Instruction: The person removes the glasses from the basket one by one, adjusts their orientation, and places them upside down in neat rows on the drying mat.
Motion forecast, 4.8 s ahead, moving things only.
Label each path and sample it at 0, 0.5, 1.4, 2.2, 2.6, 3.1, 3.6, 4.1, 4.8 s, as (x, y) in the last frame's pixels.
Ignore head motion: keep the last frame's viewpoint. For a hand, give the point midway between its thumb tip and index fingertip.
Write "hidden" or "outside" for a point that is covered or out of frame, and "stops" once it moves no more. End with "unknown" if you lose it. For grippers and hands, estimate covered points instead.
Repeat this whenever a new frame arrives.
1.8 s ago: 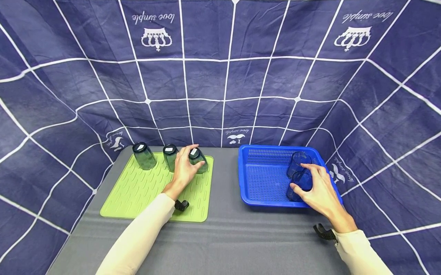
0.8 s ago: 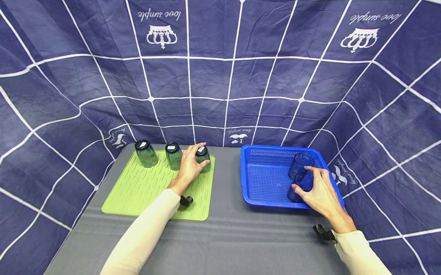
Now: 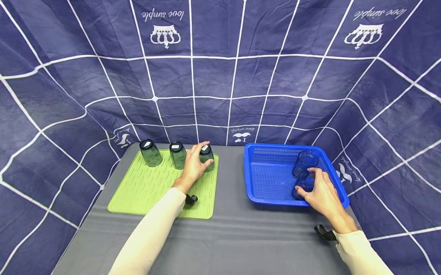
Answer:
smoky blue drinking glass: (303, 185) (304, 185) (304, 186) (296, 183) (288, 183) (284, 179) (279, 176) (275, 177) (269, 178)
right hand: (303, 180) (304, 181) (303, 181) (293, 179) (285, 178) (280, 175) (276, 173) (272, 173) (267, 174)

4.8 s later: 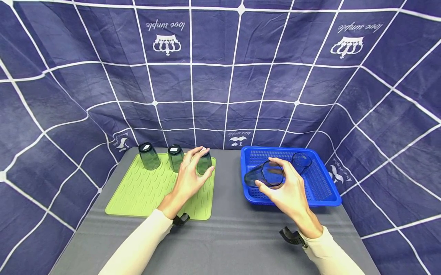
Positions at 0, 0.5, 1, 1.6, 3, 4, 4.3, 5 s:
smoky blue drinking glass: (265, 175) (259, 176) (251, 177) (245, 178) (237, 175) stops
left hand: (208, 159) (212, 162) (213, 165) (216, 168) (225, 170) (231, 175) stops
right hand: (262, 172) (257, 173) (253, 175) stops

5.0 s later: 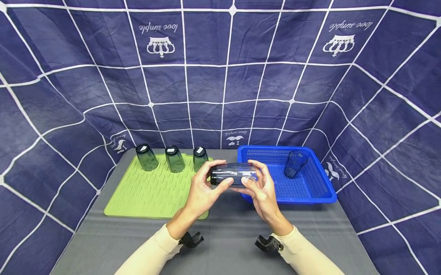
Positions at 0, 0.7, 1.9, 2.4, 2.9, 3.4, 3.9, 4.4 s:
smoky blue drinking glass: (233, 175) (225, 173) (207, 171) (201, 171) (192, 172) (181, 173) (172, 171) (165, 169)
left hand: (226, 172) (219, 170) (200, 169) (193, 169) (184, 170) (173, 170) (164, 167) (156, 164)
right hand: (244, 172) (243, 173) (250, 170) (267, 159) (277, 154) (286, 152) (294, 151) (297, 151)

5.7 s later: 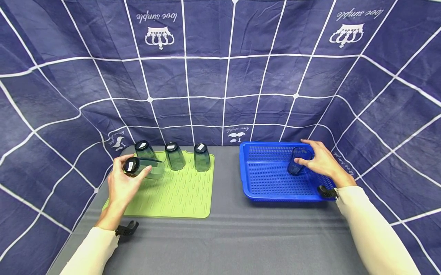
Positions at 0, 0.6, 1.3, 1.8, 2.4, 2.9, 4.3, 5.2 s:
smoky blue drinking glass: (144, 168) (139, 171) (136, 172) stops
right hand: (299, 150) (297, 152) (295, 154) (294, 155) (295, 155) (295, 155) (293, 158) (291, 157)

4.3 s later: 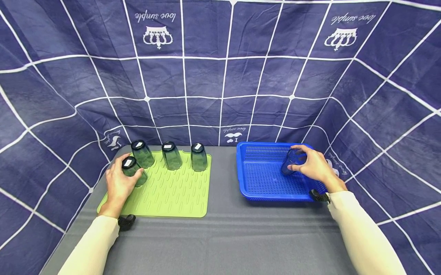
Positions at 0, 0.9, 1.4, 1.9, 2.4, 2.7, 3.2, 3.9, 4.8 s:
smoky blue drinking glass: (293, 162) (290, 161) (285, 161) (278, 162) (274, 163) (272, 163) (264, 165) (257, 166) (250, 166)
left hand: (129, 164) (128, 163) (128, 163) (129, 163) (135, 158) (142, 156) (153, 156) (171, 159) (195, 161)
right hand: (289, 157) (287, 157) (281, 158) (276, 160) (272, 161) (270, 161) (264, 162) (258, 164) (256, 164)

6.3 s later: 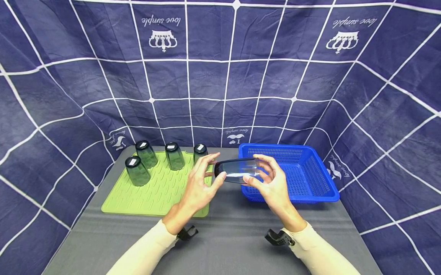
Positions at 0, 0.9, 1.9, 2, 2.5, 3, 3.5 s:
smoky blue drinking glass: (237, 170) (232, 172) (233, 174) (232, 174) (230, 175) (224, 174) (216, 174)
left hand: (220, 165) (225, 168) (228, 172) (228, 172) (225, 173) (218, 172) (210, 172)

